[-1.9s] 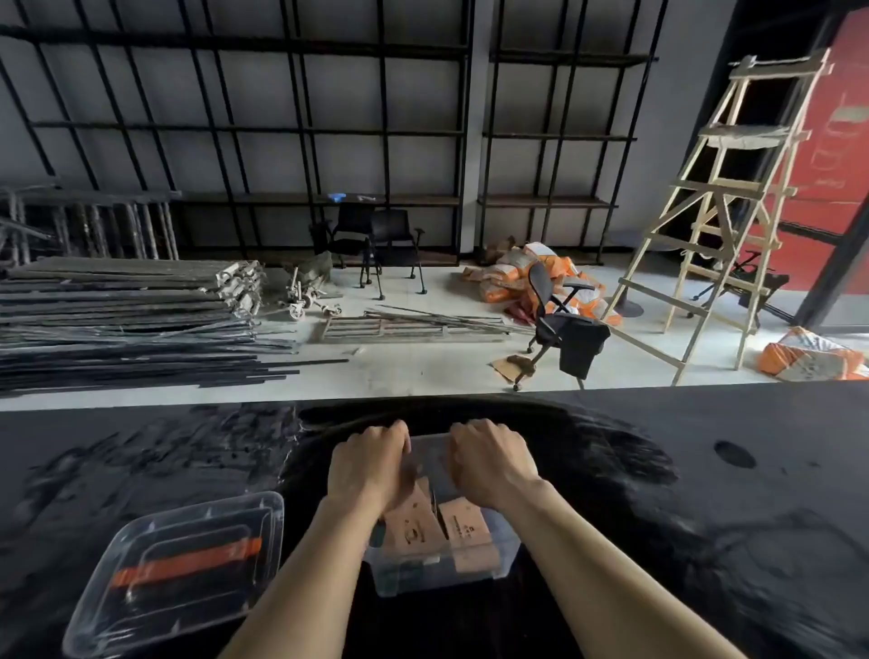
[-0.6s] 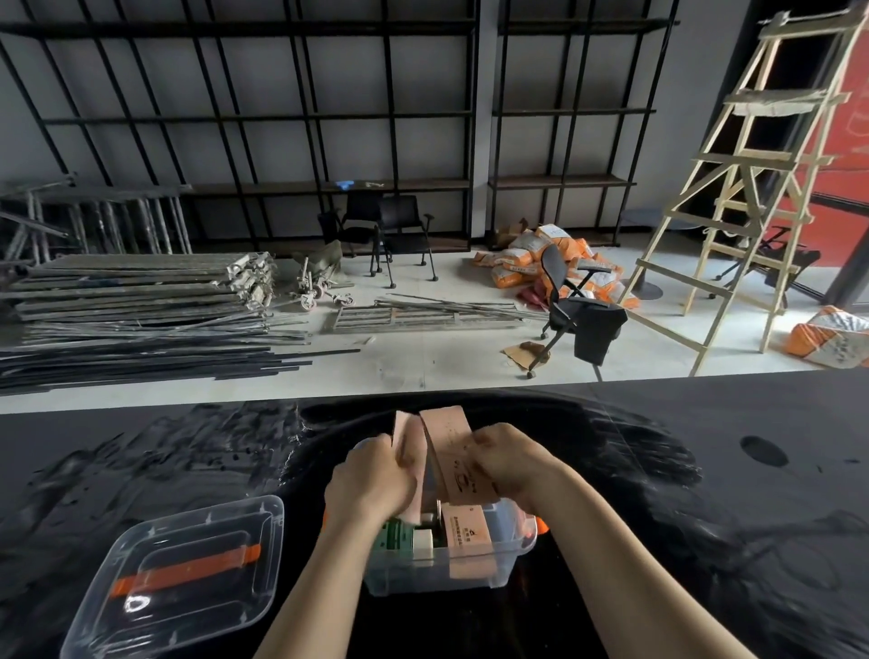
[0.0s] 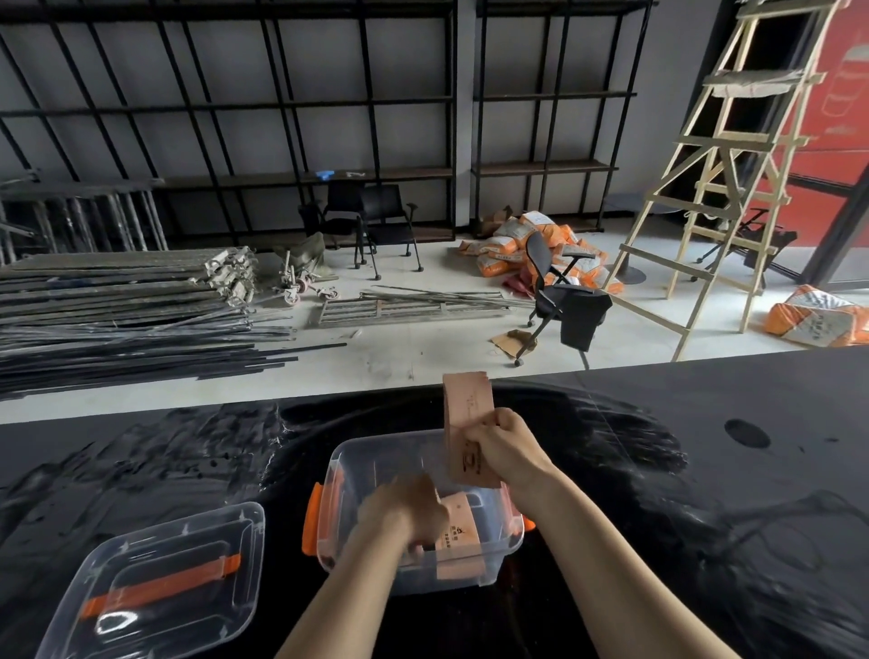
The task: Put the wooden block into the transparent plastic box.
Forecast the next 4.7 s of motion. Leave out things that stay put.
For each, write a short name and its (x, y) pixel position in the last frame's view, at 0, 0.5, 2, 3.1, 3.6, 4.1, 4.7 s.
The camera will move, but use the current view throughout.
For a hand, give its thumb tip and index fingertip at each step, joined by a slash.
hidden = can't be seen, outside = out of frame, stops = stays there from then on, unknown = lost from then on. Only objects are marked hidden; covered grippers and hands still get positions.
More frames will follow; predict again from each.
flat wooden block: (467, 427) (468, 428) (422, 399) (431, 425) (458, 503) (469, 518) (478, 523)
flat wooden block: (472, 429) (475, 430) (425, 405) (434, 425) (459, 501) (470, 515) (479, 521)
flat wooden block: (458, 534) (462, 518) (421, 393) (428, 425) (457, 507) (469, 521) (478, 526)
left hand: (431, 509)/(427, 527) (452, 538)/(442, 528) (381, 356)/(382, 399) (437, 409)/(429, 414) (441, 487)/(420, 472) (482, 489)/(482, 481) (456, 501)/(451, 497)
right hand: (468, 434)/(471, 426) (470, 429)/(470, 430) (447, 357)/(439, 387) (440, 392)/(425, 412) (498, 444)/(488, 454) (496, 438)/(486, 451) (498, 438)/(488, 446)

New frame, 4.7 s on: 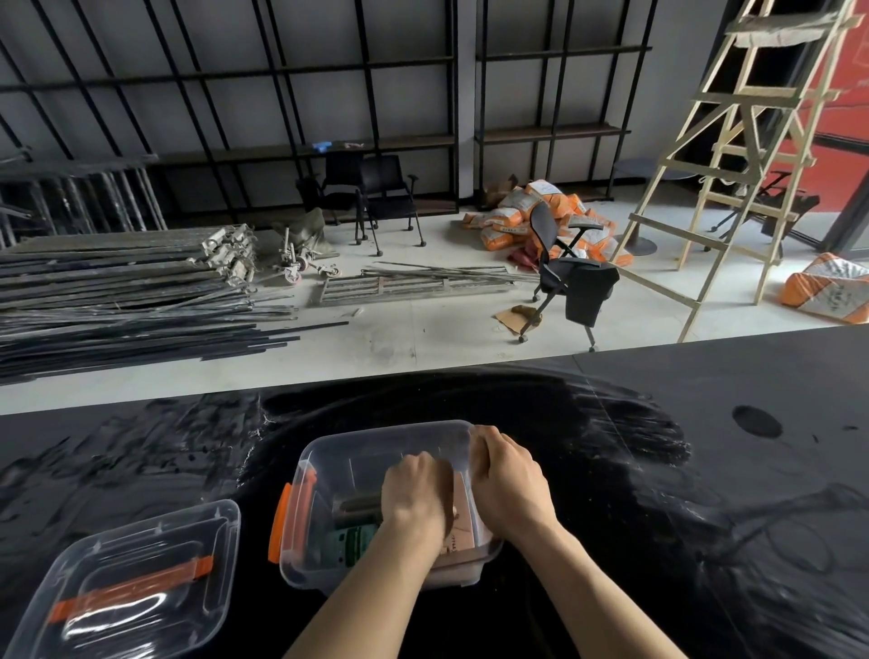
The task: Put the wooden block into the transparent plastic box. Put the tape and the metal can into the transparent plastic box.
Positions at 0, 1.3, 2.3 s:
flat wooden block: (459, 523) (449, 560) (449, 560)
flat wooden block: (460, 520) (449, 557) (449, 557)
flat wooden block: (459, 527) (448, 565) (448, 565)
metal can: (358, 510) (368, 515) (338, 498)
green tape roll: (354, 545) (354, 545) (334, 553)
left hand: (436, 499)/(432, 495) (347, 490)/(386, 469) (303, 468)/(304, 451)
right hand: (479, 435)/(471, 441) (433, 515)/(427, 512) (384, 558)/(373, 521)

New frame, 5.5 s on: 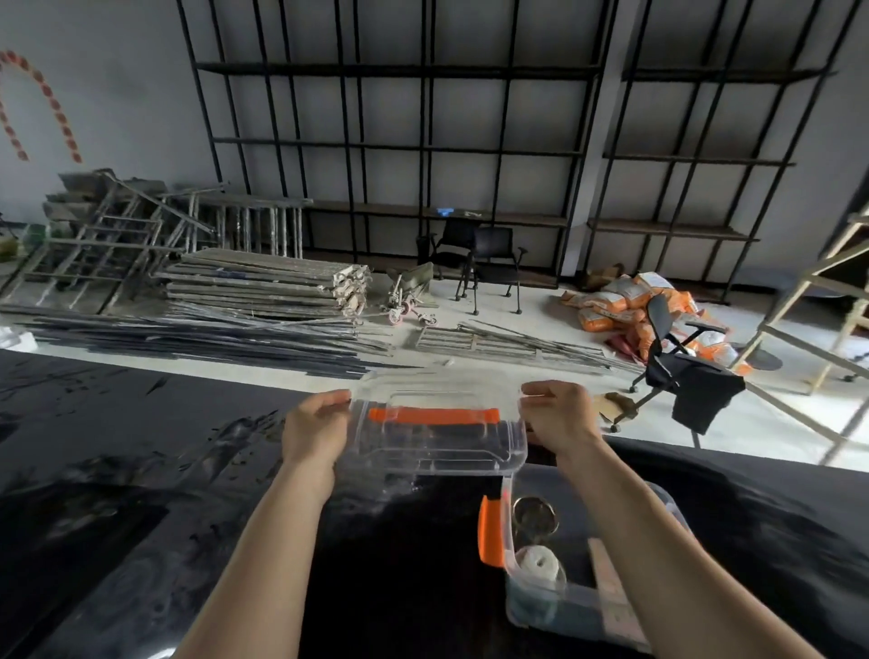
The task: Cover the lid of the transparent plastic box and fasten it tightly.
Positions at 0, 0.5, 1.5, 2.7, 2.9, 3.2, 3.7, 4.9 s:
transparent plastic box with orange latches: (587, 557) (587, 557) (587, 557) (596, 562) (597, 561) (599, 560) (599, 561) outside
transparent lid with orange handle: (434, 420) (612, 437) (635, 509) (622, 523) (625, 523) (627, 521) (628, 521) outside
left hand: (347, 408)/(350, 394) (496, 428)/(484, 400) (538, 495)/(516, 458) (521, 503)/(472, 478) (525, 502)/(495, 470) (526, 504)/(511, 484) (534, 486)/(496, 464) outside/(868, 540)
right hand: (527, 414)/(516, 396) (678, 446)/(684, 421) (680, 501)/(711, 533) (678, 515)/(720, 514) (685, 525)/(713, 501) (694, 527)/(706, 499) (683, 502)/(696, 492) outside

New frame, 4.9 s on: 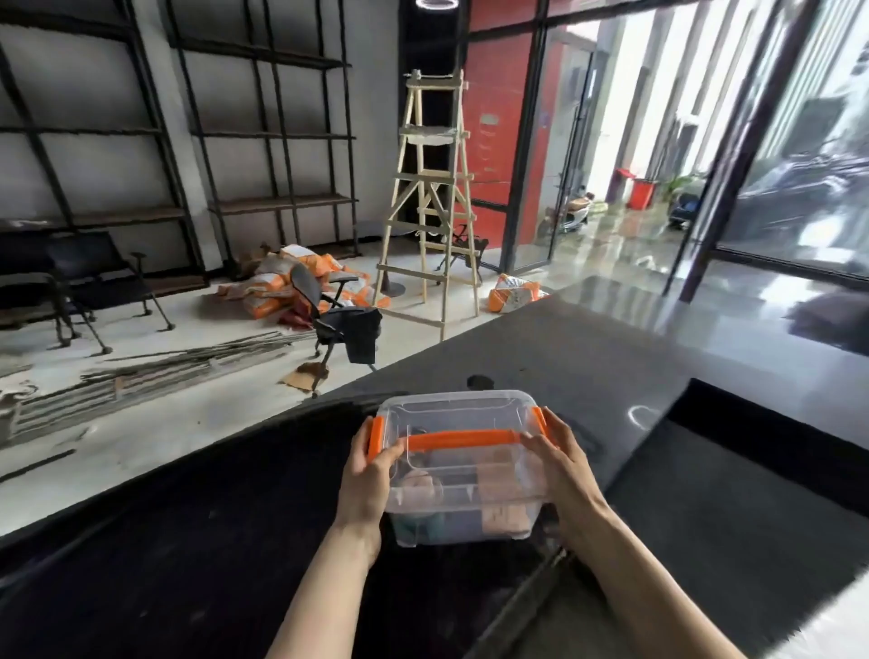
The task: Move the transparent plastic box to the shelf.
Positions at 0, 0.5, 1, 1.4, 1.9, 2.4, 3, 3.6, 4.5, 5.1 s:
transparent plastic box with orange latches: (462, 484) (734, 622) outside outside outside outside outside outside outside outside
transparent lid with orange handle: (462, 442) (752, 572) outside outside outside outside outside outside outside outside
left hand: (406, 440)/(390, 414) (667, 532)/(633, 478) outside outside outside outside outside outside outside outside
right hand: (516, 430)/(535, 406) outside outside outside outside outside outside outside outside outside

